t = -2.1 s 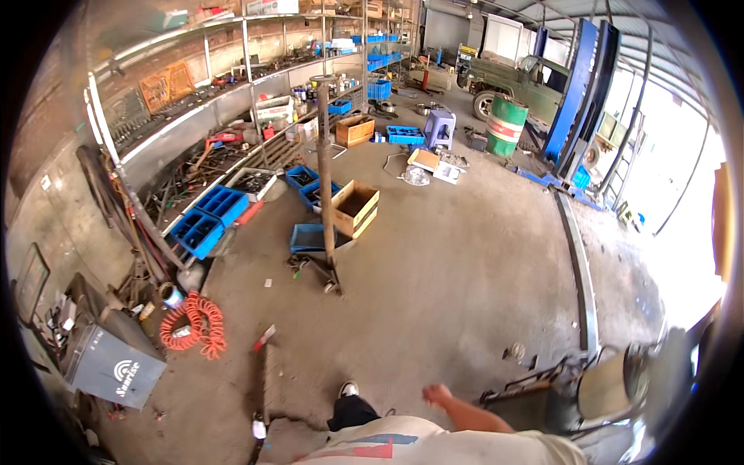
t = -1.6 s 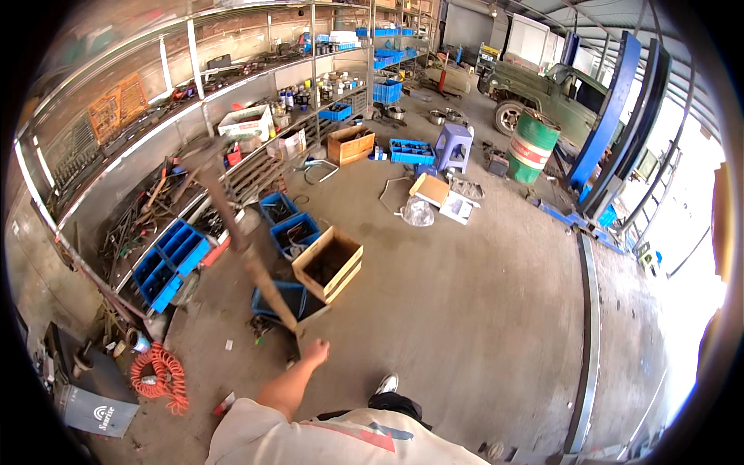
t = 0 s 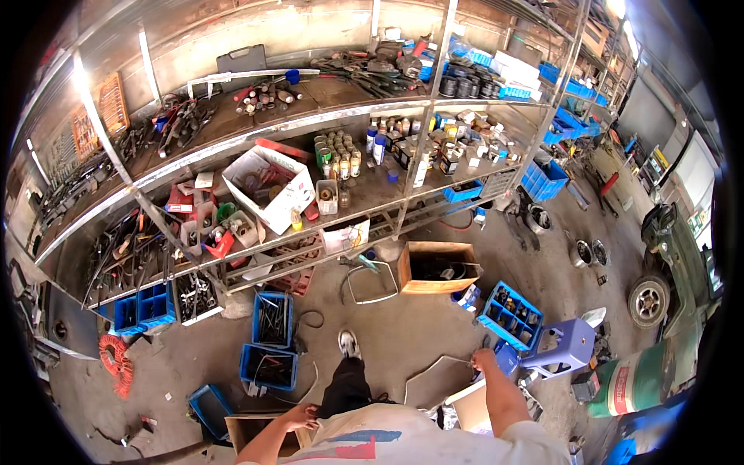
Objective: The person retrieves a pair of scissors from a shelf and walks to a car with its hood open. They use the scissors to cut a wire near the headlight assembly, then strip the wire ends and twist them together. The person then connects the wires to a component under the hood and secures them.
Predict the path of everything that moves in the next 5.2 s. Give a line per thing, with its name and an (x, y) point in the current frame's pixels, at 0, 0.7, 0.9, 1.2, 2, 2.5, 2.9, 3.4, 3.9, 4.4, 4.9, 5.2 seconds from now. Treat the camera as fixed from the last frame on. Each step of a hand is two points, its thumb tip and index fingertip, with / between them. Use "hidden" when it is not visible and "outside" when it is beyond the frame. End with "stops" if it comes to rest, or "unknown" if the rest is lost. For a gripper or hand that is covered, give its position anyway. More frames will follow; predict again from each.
teal-handled scissors: hidden hidden hidden (404, 87) (328, 300) outside hidden hidden hidden hidden hidden hidden
left hand: (320, 412)/(322, 406) (321, 326)/(322, 317) (318, 310)/(314, 305) (318, 309)/(313, 305) (415, 390)/(403, 393) (426, 445)/(423, 445) outside outside unknown
right hand: (474, 356)/(471, 359) (395, 142)/(399, 147) (395, 78)/(397, 77) (397, 81)/(402, 79) (320, 305)/(323, 304) (294, 431)/(299, 420) outside outside unknown

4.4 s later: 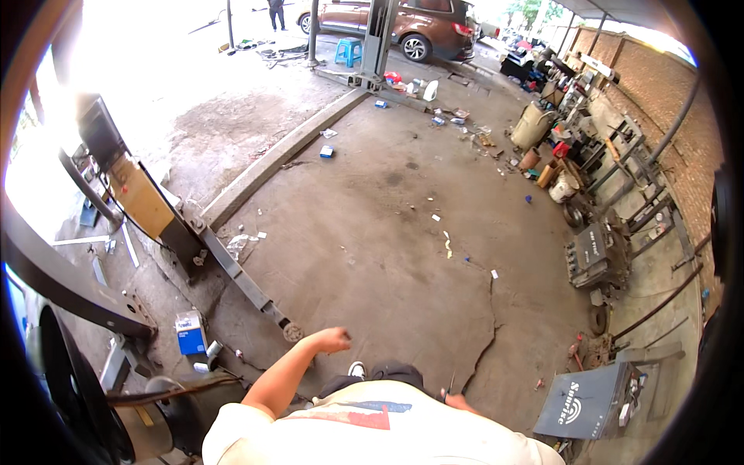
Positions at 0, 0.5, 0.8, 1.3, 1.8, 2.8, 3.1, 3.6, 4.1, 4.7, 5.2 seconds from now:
teal-handled scissors: (448, 391) (406, 174) (383, 95) (328, 63) (294, 47) (256, 32) (251, 31) (257, 25) (263, 20) (284, 26) (298, 8)
left hand: (354, 346)/(355, 340) (353, 23)/(370, 34) (312, 6)/(323, 8) outside outside (240, 10)/(239, 11) (236, 10)/(236, 11) (240, 27)/(239, 28) (238, 37)/(238, 37) (266, 22)/(266, 22) (287, 10)/(286, 12)
right hand: (442, 388)/(446, 401) (417, 217)/(426, 230) (378, 99)/(383, 107) (349, 126)/(354, 132) (292, 48)/(295, 52) (254, 32)/(257, 34) (250, 31)/(252, 33) (258, 43)/(257, 43) (261, 20)/(263, 22) (282, 27)/(279, 28) (296, 8)/(297, 10)

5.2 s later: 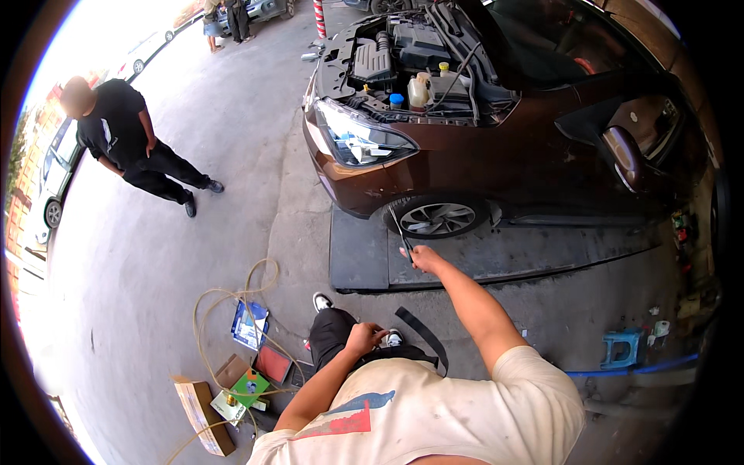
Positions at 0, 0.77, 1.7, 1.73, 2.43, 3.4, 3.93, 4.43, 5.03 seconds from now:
teal-handled scissors: (405, 242) (381, 281) (301, 245) (298, 243) (310, 151) (352, 128) (364, 132) (367, 124) (366, 121)
thin black tube with connector: hidden hidden (376, 124) (377, 123) (376, 74) (391, 108) (389, 110) stops
left hand: (385, 331)/(379, 333) (311, 142)/(309, 150) (372, 124)/(374, 120) (373, 124)/(373, 120) (376, 71)/(382, 77) (389, 107)/(396, 112) (385, 107)/(390, 112) (384, 104)/(389, 108) (384, 102)/(388, 106)
right hand: (399, 253)/(413, 266) (369, 279)/(374, 299) (302, 237)/(288, 243) (298, 237)/(285, 243) (308, 145)/(304, 151) (335, 113)/(345, 129) (335, 115)/(351, 139) (338, 105)/(355, 132) (339, 100)/(352, 125)

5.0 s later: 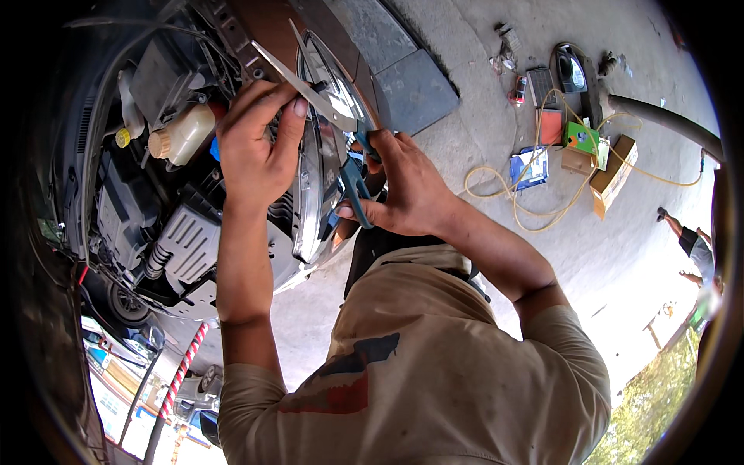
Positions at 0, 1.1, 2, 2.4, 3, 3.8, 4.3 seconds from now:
teal-handled scissors: (346, 128) (346, 165) (343, 168) (389, 146) (411, 142) (263, 260) (260, 263)
thin black tube with connector: (309, 91) (320, 102) (323, 97) (317, 89) (275, 141) (306, 115) (304, 114)
left hand: (301, 99)/(302, 85) (314, 107)/(315, 98) (323, 104)/(322, 95) (316, 91)/(320, 87) (291, 159)/(284, 150) (339, 129)/(324, 117) (331, 125)/(315, 112)
right hand: (344, 214)/(370, 149) (332, 219)/(358, 199) (328, 214)/(361, 209) (363, 180)/(374, 180) (411, 169)/(404, 159) (271, 250)/(272, 242) (269, 250)/(271, 245)

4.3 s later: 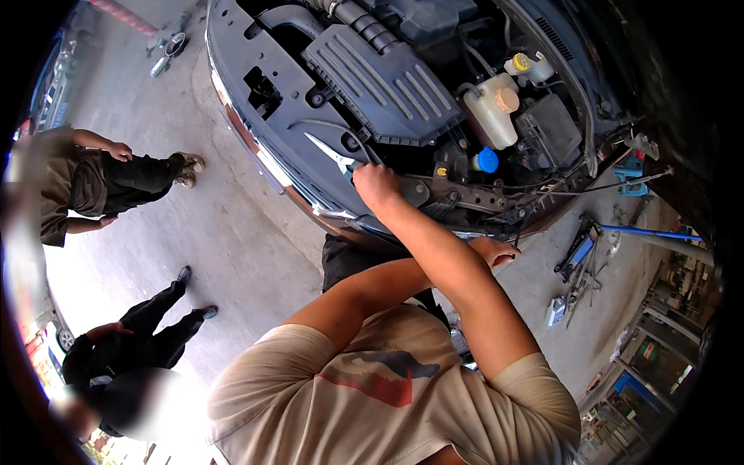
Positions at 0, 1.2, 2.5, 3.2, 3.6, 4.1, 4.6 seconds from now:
short gray rubber hose piece: (337, 127) (413, 114) (563, 242) (561, 247) (556, 252) (557, 307) (529, 298)
thin black tube with connector: (515, 244) hidden (533, 234) (531, 241) (528, 248) (524, 251) (517, 253)
left hand: (508, 261)/(518, 253) (501, 247)/(509, 241) (532, 232)/(531, 232) (528, 242)/(531, 238) (521, 253)/(530, 245) (518, 254)/(526, 247) (510, 254)/(521, 248)
right hand: (361, 175)/(366, 177) (423, 162)/(413, 149) (548, 251)/(546, 246) (539, 255)/(544, 252) (536, 264)/(542, 264) (535, 258)/(534, 261) (526, 257)/(516, 265)

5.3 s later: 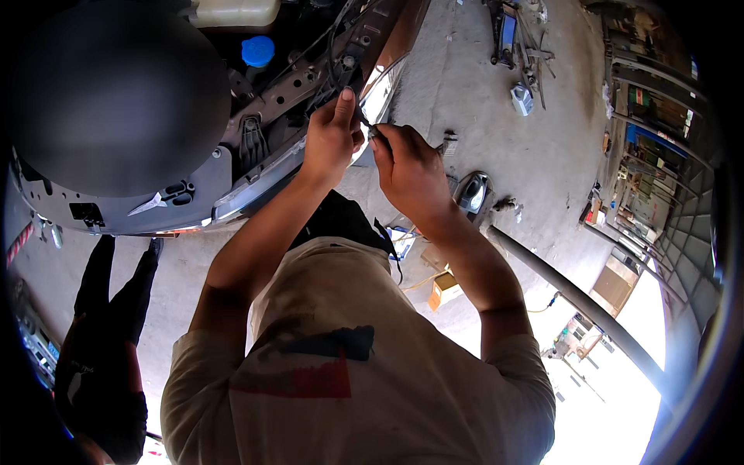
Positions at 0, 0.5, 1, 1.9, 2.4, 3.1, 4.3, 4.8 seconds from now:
short gray rubber hose piece: (374, 133) (378, 133) (382, 216) (366, 213) (402, 199) (432, 192) (416, 177) (405, 155)
thin black tube with connector: (362, 117) (369, 123) (367, 130) (370, 128) (368, 106) (413, 120) (387, 93) (400, 57)
left hand: (345, 88)/(355, 122) (360, 91)/(360, 130) (358, 96)/(366, 128) (361, 102)/(367, 127) (358, 87)/(348, 125) (404, 132)/(402, 112) (385, 104)/(373, 85) (405, 41)/(388, 74)
right hand: (375, 143)/(383, 134) (377, 139)/(392, 147) (374, 141)/(377, 145) (384, 129)/(377, 144) (390, 119)/(386, 142) (433, 113)/(426, 148) (401, 83)/(406, 113) (400, 62)/(408, 71)

